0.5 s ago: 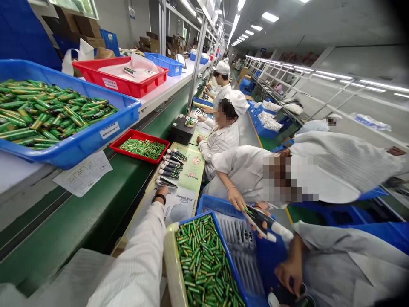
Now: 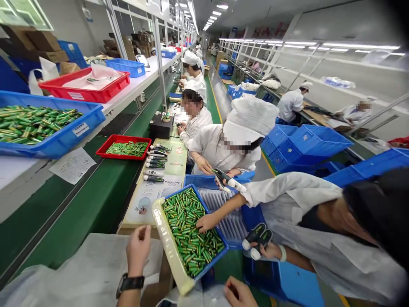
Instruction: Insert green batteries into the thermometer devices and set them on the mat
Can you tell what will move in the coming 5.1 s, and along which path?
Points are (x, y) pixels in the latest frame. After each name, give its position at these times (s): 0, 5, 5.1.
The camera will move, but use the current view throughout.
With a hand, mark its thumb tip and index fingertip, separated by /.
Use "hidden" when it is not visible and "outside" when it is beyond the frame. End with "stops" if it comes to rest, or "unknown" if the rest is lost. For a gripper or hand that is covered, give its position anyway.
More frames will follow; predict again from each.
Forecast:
bunch of grey and white thermometers: hidden (207, 306) outside
left hand: (149, 226)/(148, 228) outside outside

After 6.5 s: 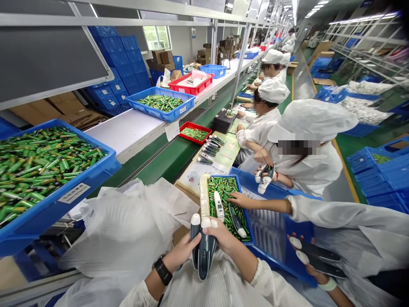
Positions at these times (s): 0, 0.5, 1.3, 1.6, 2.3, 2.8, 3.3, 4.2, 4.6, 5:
bunch of grey and white thermometers: (204, 246) (200, 248) (216, 258) (218, 262) (210, 260) (200, 253) (193, 235) (198, 237) stops
left hand: (202, 234)/(205, 231) (198, 223)/(200, 218) (212, 240)/(209, 237) (215, 243)/(217, 234) (219, 237)/(210, 236) (208, 227)/(206, 229) (192, 213)/(190, 219) (196, 214)/(191, 225) stops
right hand: (203, 231)/(202, 224) (200, 229)/(197, 224) (211, 237)/(212, 229) (212, 235)/(218, 235) (222, 215)/(220, 227) (223, 207)/(222, 214) (226, 209)/(227, 211) (215, 225)/(215, 226) (217, 221)/(215, 222) (226, 234)/(229, 235)

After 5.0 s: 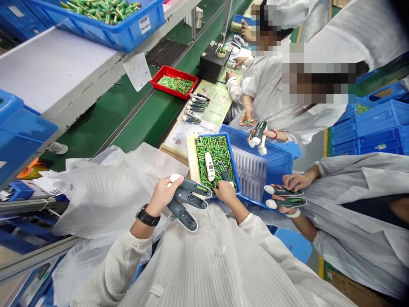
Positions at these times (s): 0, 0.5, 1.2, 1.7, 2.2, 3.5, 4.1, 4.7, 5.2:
bunch of grey and white thermometers: (189, 200) (187, 198) (194, 201) (190, 200) (192, 199) (194, 188) (191, 191) (184, 192) (186, 192)
green battery: hidden hidden hidden hidden hidden (207, 185) (202, 187) (193, 188) (196, 189)
left hand: (183, 178)/(181, 187) (183, 178)/(180, 187) (195, 178)/(189, 188) (193, 179)/(190, 188) (192, 181)/(191, 189) (190, 172)/(189, 174) (186, 176)/(185, 177) (178, 178)/(176, 179) (181, 177)/(179, 181)
right hand: (215, 189)/(218, 189) (212, 183)/(215, 184) (207, 191)/(206, 190) (206, 205)/(198, 190) (212, 195)/(208, 187) (210, 187)/(209, 186) (204, 186)/(206, 186) (205, 183)/(205, 183) (209, 180)/(206, 179)

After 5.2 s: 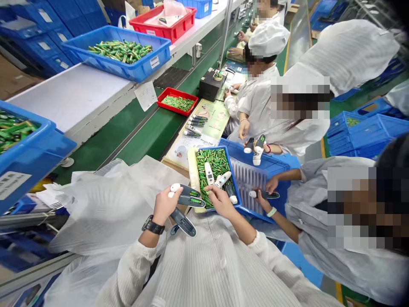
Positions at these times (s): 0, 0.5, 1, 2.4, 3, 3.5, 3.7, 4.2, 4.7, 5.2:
bunch of grey and white thermometers: (186, 204) (189, 205) (193, 206) (181, 196) (188, 193) (184, 184) (183, 186) (181, 190) (181, 193) (184, 193)
green battery: hidden (201, 201) (208, 204) (191, 194) (198, 191) (195, 183) (194, 185) (190, 186) (189, 190) (193, 190)
green battery: hidden hidden hidden hidden (194, 206) (193, 201) (191, 202) (188, 207) (187, 211) (189, 211)
left hand: (181, 189)/(179, 193) (190, 184)/(187, 191) (194, 183)/(190, 191) (175, 181)/(174, 184) (182, 178)/(180, 183) (177, 173)/(175, 177) (177, 173)/(175, 177) (173, 177)/(171, 178) (174, 180)/(172, 182) (178, 178)/(176, 182)
right hand: (208, 192)/(205, 191) (199, 204)/(196, 199) (203, 206)/(198, 203) (204, 181)/(204, 184) (196, 211)/(191, 205) (197, 206)/(196, 204) (195, 204)/(196, 205) (194, 198)/(196, 200) (201, 191)/(202, 189) (205, 197)/(205, 195)

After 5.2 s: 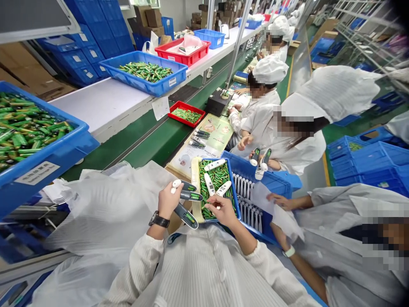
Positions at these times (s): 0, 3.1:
bunch of grey and white thermometers: (187, 200) (193, 135)
left hand: (182, 185)/(180, 188) (191, 146)/(192, 145)
right hand: (206, 205)/(207, 204) (230, 203)/(225, 193)

